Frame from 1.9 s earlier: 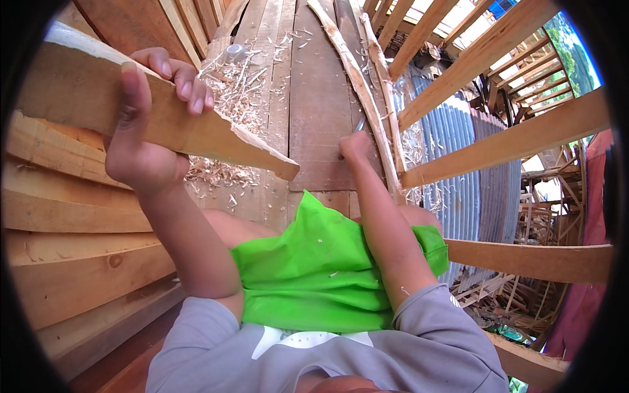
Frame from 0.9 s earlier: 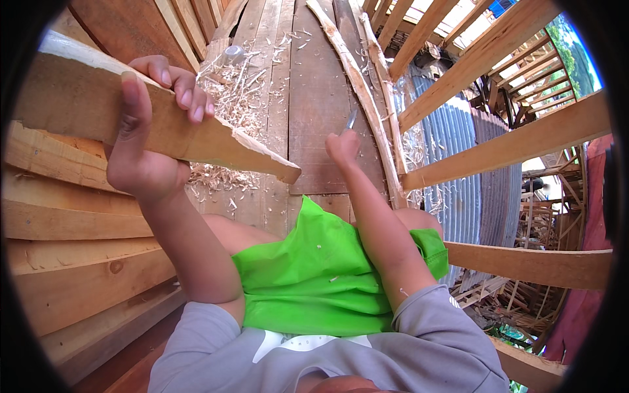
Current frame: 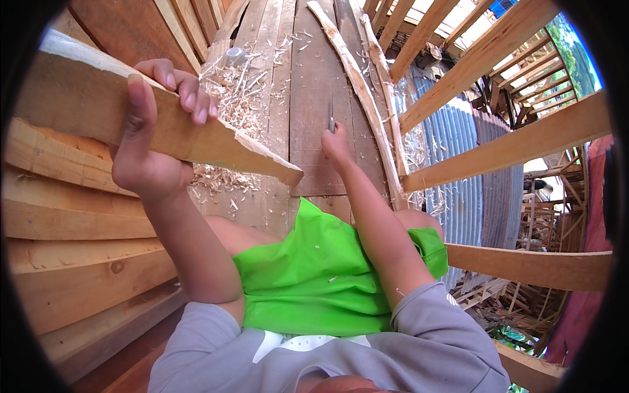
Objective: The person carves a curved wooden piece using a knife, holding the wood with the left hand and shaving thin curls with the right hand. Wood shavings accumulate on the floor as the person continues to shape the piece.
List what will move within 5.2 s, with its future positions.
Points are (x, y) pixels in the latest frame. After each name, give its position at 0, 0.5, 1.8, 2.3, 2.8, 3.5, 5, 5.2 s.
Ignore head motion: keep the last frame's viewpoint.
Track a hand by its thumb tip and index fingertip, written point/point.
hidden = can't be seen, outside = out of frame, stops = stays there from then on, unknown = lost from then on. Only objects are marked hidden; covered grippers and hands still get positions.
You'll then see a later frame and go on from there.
curved wooden piece: (180, 131) (178, 131) (153, 89) (171, 73) (153, 81) (150, 86) (152, 90) (157, 85)
carving knife: (332, 124) (349, 122) (304, 139) (305, 140) (272, 130) (275, 139) (262, 132) (283, 138)
left hand: (128, 86)/(168, 81) (127, 91)/(170, 81) (176, 70)/(196, 69) (202, 55)/(215, 58) (181, 65)/(187, 58) (177, 68)/(180, 65) (184, 71)/(177, 68) (182, 66)/(183, 63)
right hand: (326, 131)/(331, 125) (338, 130)/(348, 123) (314, 142)/(311, 150) (306, 140)/(304, 149) (285, 138)/(284, 151) (288, 146)/(293, 157) (275, 140)/(279, 153) (291, 139)/(293, 156)

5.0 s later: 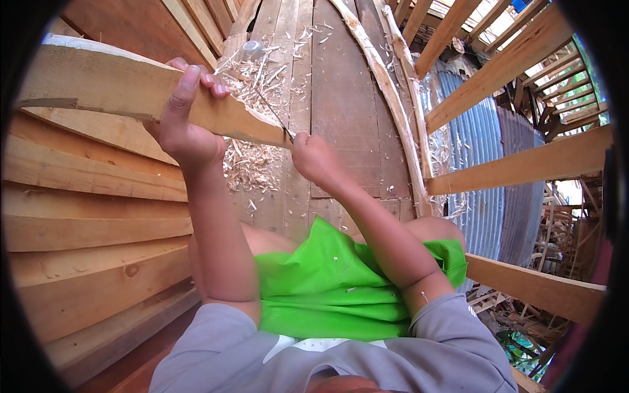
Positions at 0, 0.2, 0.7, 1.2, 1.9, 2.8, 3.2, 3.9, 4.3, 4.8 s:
curved wooden piece: (157, 93) (162, 88) (156, 99) (152, 106) (159, 103) (159, 97) (149, 107) (154, 100) (177, 96) (172, 105)
carving knife: (285, 129) (307, 136) (298, 137) (299, 137) (294, 135) (314, 146) (295, 140) (316, 147) (330, 141) (328, 143)
left hand: (192, 71)/(185, 68) (189, 66)/(192, 62) (182, 96)/(191, 76) (179, 109)/(192, 85) (182, 110)/(194, 88) (183, 106)/(196, 84) (178, 107)/(191, 87) (182, 106)/(198, 84) (210, 99)/(227, 80) (206, 111)/(223, 87)
right hand: (298, 139)/(303, 152) (315, 138)/(317, 155) (311, 142)/(316, 154) (312, 144)/(315, 157) (309, 143)/(308, 159) (317, 150)/(324, 156) (309, 148)/(314, 155) (323, 146)/(331, 157) (339, 142)/(346, 153) (340, 145)/(343, 153)

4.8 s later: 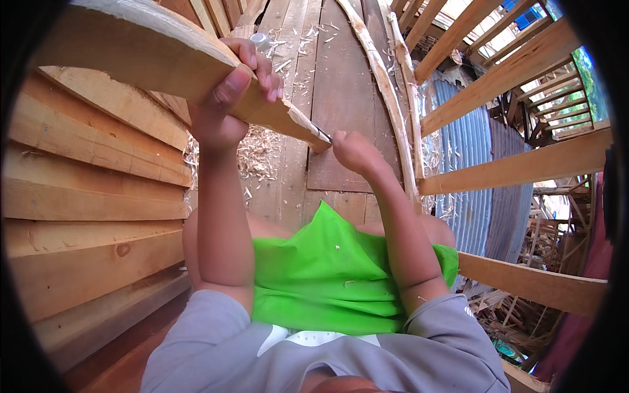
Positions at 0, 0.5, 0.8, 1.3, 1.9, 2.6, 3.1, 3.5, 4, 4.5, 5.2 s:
curved wooden piece: (200, 73) (206, 63) (190, 52) (180, 18) (154, 34) (262, 57) (251, 75) (239, 80) (226, 95) (238, 76) (259, 100)
carving knife: (326, 137) (336, 145) (348, 135) (347, 134) (339, 134) (309, 110) (328, 105) (325, 109) (323, 112) (344, 101) (360, 109)
left hand: (236, 81)/(250, 64) (257, 71)/(263, 60) (268, 80)/(271, 62) (274, 76)/(264, 32) (206, 72)/(219, 50) (322, 63)/(293, 48) (290, 66)/(280, 50) (281, 71)/(283, 53) (251, 103)/(249, 78) (288, 79)/(279, 33) (306, 105)/(304, 94)
right hand: (339, 139)/(340, 148) (346, 140)/(350, 157) (356, 132)/(359, 158) (353, 131)/(354, 152) (343, 143)/(345, 157) (328, 118)/(316, 141) (348, 111)/(338, 133) (349, 112)/(340, 134) (344, 113)/(335, 136) (352, 113)/(347, 131) (367, 114)/(361, 131)

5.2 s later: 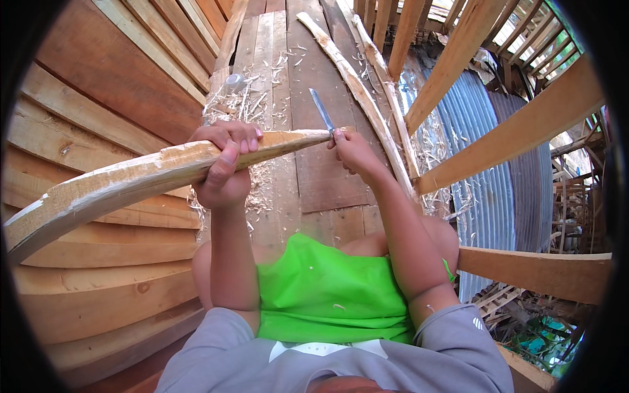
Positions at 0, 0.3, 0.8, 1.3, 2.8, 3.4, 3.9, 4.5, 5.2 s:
curved wooden piece: (193, 163) (195, 167) (171, 158) (166, 158) hidden (163, 162) stops
carving knife: (329, 126) (325, 132) (322, 144) (318, 142) (318, 144) (304, 140) (310, 143) (301, 141) (282, 140)
left hand: (231, 154)/(228, 145) (231, 158)/(227, 147) (195, 148)/(194, 136) (189, 154)/(186, 143) unknown
right hand: (338, 129)/(337, 147) (332, 138)/(334, 160) (325, 150)/(326, 168) (321, 149)/(324, 167) (321, 150)/(322, 167) (314, 148)/(320, 167) (315, 148)/(318, 166) (308, 148)/(313, 170) (293, 144)/(303, 173)

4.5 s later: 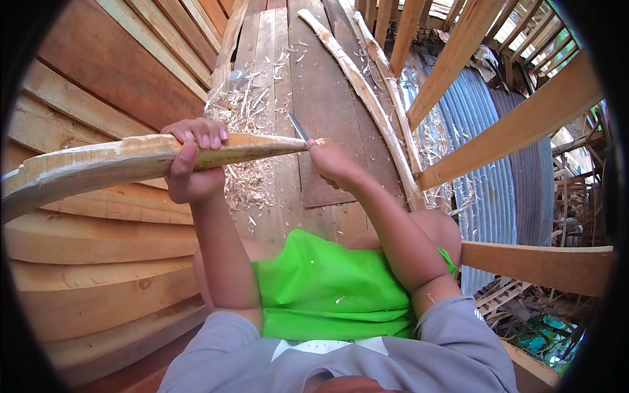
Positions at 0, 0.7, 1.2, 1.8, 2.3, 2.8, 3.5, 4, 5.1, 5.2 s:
carving knife: (304, 136) (285, 134) (312, 133) (320, 138) (300, 137) (289, 137) (309, 137) (297, 137) (301, 138) (303, 138)
left hand: (187, 151)/(187, 138) (183, 144)/(184, 136) (186, 141)/(185, 134) (186, 161)/(188, 141) (186, 162)/(188, 144) (186, 163)/(186, 145) (185, 156)/(184, 141) (182, 154)/(183, 139) (182, 171)/(184, 151) (183, 170)/(186, 150)
right hand: (311, 142)/(316, 165) (296, 138)/(306, 167) (312, 140)/(316, 165) (324, 144)/(325, 163) (314, 144)/(321, 165) (305, 145)/(311, 166) (314, 145)/(317, 165) stops

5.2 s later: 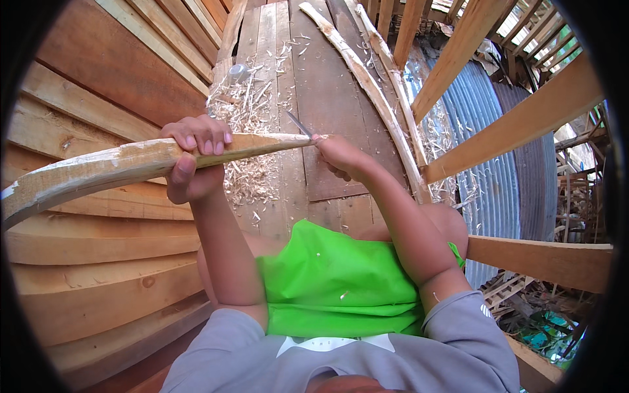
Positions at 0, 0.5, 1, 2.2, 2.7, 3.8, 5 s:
carving knife: (307, 132) (304, 131) (302, 130) (312, 131) (301, 130) (291, 129) (299, 129)
right hand: (318, 138)/(323, 158) (317, 139)/(321, 158) (316, 137)/(324, 157) (317, 137)/(321, 157) (316, 136)/(320, 158) (305, 135)/(314, 160) (310, 136)/(319, 160)

